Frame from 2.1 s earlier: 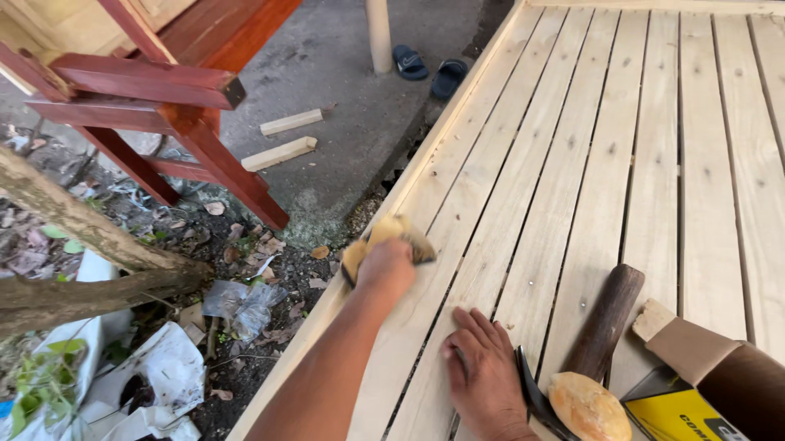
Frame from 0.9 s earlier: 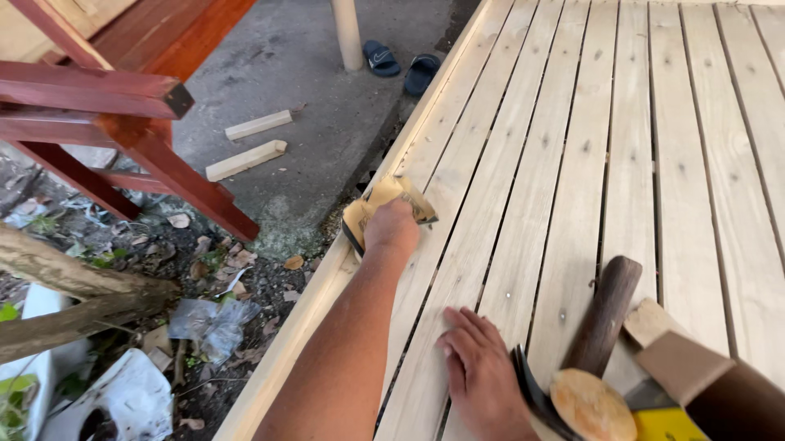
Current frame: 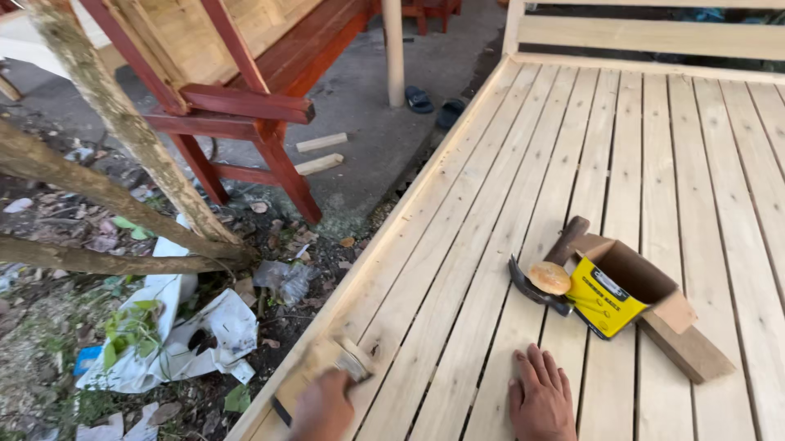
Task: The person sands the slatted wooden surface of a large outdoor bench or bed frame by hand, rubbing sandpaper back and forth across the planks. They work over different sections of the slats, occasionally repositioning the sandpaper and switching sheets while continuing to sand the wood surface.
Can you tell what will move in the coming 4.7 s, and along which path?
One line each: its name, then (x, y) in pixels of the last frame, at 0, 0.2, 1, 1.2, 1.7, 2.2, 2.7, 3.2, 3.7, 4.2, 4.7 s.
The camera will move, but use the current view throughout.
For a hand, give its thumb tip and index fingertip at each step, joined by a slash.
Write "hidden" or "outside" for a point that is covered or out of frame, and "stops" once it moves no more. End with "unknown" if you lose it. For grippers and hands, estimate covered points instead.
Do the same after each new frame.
folded tan and black sandpaper: (321, 377) (375, 411) (431, 328) (426, 318) (431, 287) (422, 287) (439, 314) (463, 387) outside outside outside
left hand: (348, 386)/(354, 377) (406, 396)/(411, 375) (459, 356)/(462, 326) (460, 350)/(459, 315) (465, 308)/(459, 281) (459, 307)/(454, 281) (476, 348)/(472, 308) (487, 434)/(504, 385) outside outside outside
right hand: (515, 382)/(520, 350) (508, 381)/(514, 346) (499, 389)/(507, 351) (498, 387)/(507, 351) (494, 389)/(504, 352) (496, 388)/(505, 350) (503, 385)/(509, 351) (559, 412)/(555, 372) (570, 422)/(573, 379) stops

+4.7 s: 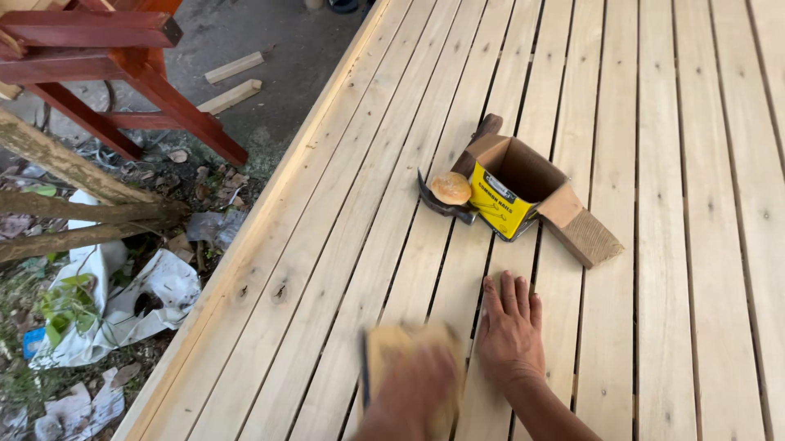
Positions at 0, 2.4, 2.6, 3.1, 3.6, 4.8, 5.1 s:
folded tan and black sandpaper: (411, 365) (326, 298) (291, 305) (297, 303) (322, 330) (322, 300) (492, 433)
left hand: (432, 383)/(444, 351) (353, 311)/(364, 297) (336, 325)/(330, 284) (348, 316)/(338, 280) (349, 345)/(359, 317) (366, 321)/(362, 280) outside
right hand: (487, 314)/(491, 277) (496, 309)/(505, 273) (493, 310)/(503, 274) (490, 312)/(501, 275) (490, 310)/(500, 274) (525, 327)/(511, 298) (526, 316)/(516, 295)

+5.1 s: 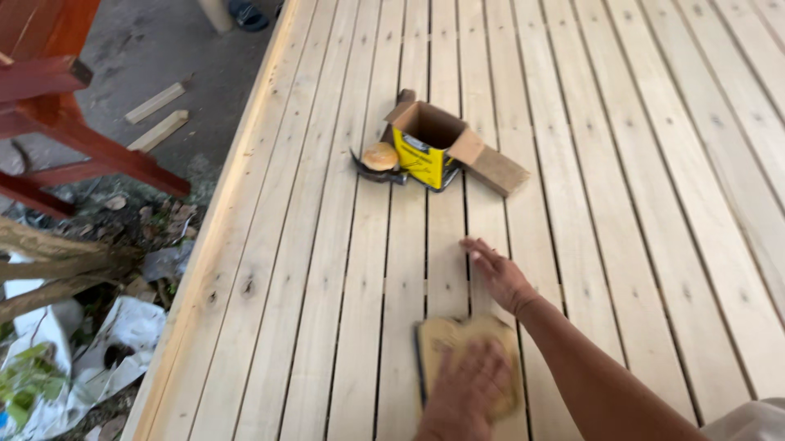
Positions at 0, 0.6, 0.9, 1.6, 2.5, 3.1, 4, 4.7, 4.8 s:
folded tan and black sandpaper: (466, 363) (480, 334) (397, 284) (576, 293) (562, 243) (683, 286) (669, 222) (690, 292) (696, 303)
left hand: (488, 403)/(502, 361) (509, 355)/(504, 314) (444, 289)/(431, 259) (545, 274)/(545, 273) (491, 269)/(464, 234) (565, 270)/(553, 231) stops
right hand: (471, 256)/(460, 243) (524, 283)/(514, 270) (532, 297)/(521, 282) (622, 278)/(596, 275) (567, 251)/(571, 255) (660, 313)/(658, 286) (634, 236)/(639, 205) (650, 294)/(653, 285) (650, 311)/(656, 300)

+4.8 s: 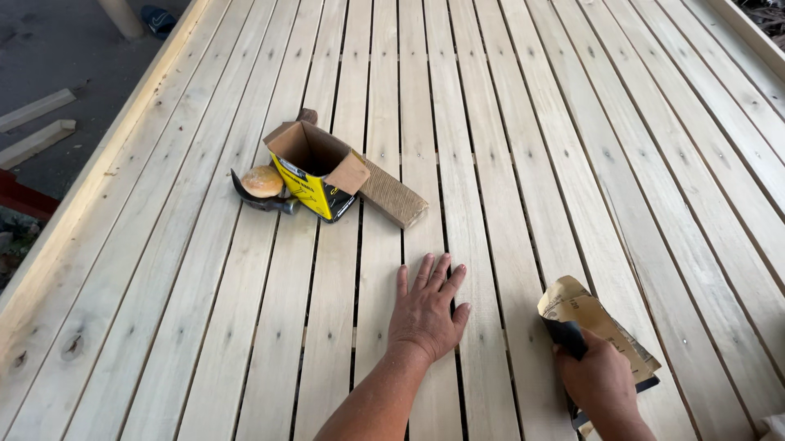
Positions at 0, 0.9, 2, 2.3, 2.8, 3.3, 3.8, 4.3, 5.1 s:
folded tan and black sandpaper: (596, 337) (578, 317) (559, 262) (591, 326) (596, 340) (586, 329) (587, 381) (603, 357) (424, 286)
left hand: (466, 304)/(460, 266) (467, 304)/(462, 265) (465, 306)/(459, 269) (467, 305)/(461, 268) (467, 305)/(460, 268) (466, 303)/(460, 267) (444, 336)/(449, 300) (396, 328)/(398, 304) (372, 268)/(367, 252)
right hand: (555, 347)/(561, 334) (545, 293)/(559, 281) (535, 244)/(534, 221) (548, 302)/(540, 274) (553, 314)/(546, 288) (548, 299)/(544, 278) (556, 359)/(559, 345) (549, 353)/(570, 322) (412, 321)/(398, 278)

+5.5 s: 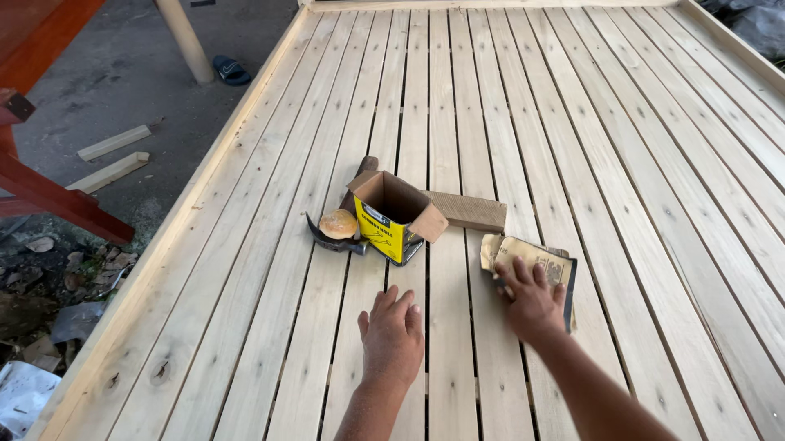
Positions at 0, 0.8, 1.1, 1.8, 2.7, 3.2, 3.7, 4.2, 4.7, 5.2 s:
folded tan and black sandpaper: (531, 276) (502, 339) (563, 375) (628, 391) (568, 433) (554, 313) (558, 323) (571, 368) (562, 331) (564, 334)
left hand: (414, 307)/(411, 294) (444, 308)/(437, 288) (422, 307)/(416, 291) (428, 314)/(422, 298) (433, 322)/(431, 305) (435, 336)/(441, 315) (435, 347)/(445, 322) (444, 358)/(457, 336) (436, 353)/(452, 333) (440, 343)/(447, 325)
right hand: (496, 286)/(495, 259) (485, 376)/(470, 329) (548, 401)/(521, 355) (599, 413)/(587, 359) outside/(528, 427) (514, 305)/(515, 287) (520, 319)/(513, 299) (527, 367)/(526, 350) (527, 338)/(521, 323) (519, 313)/(526, 316)

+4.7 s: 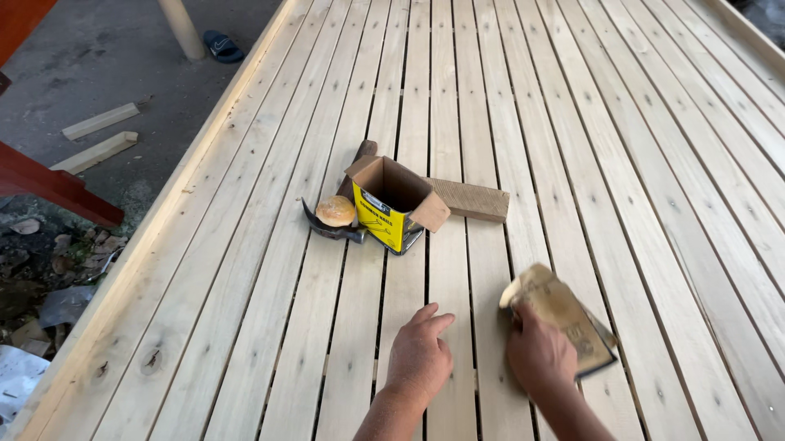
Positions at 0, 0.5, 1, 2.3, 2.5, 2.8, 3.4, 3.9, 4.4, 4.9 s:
folded tan and black sandpaper: (559, 321) (561, 324) (560, 320) (551, 283) (568, 349) (548, 274) (548, 266) (573, 381) (511, 296) (510, 274)
right hand: (524, 327)/(518, 312) (516, 302)/(523, 306) (520, 298)/(533, 292) (520, 290)/(510, 270) (526, 356)/(521, 330) (514, 276)/(508, 262) (516, 269)/(510, 255) (534, 386)/(535, 367) (479, 290)/(475, 280) (480, 273)/(474, 256)

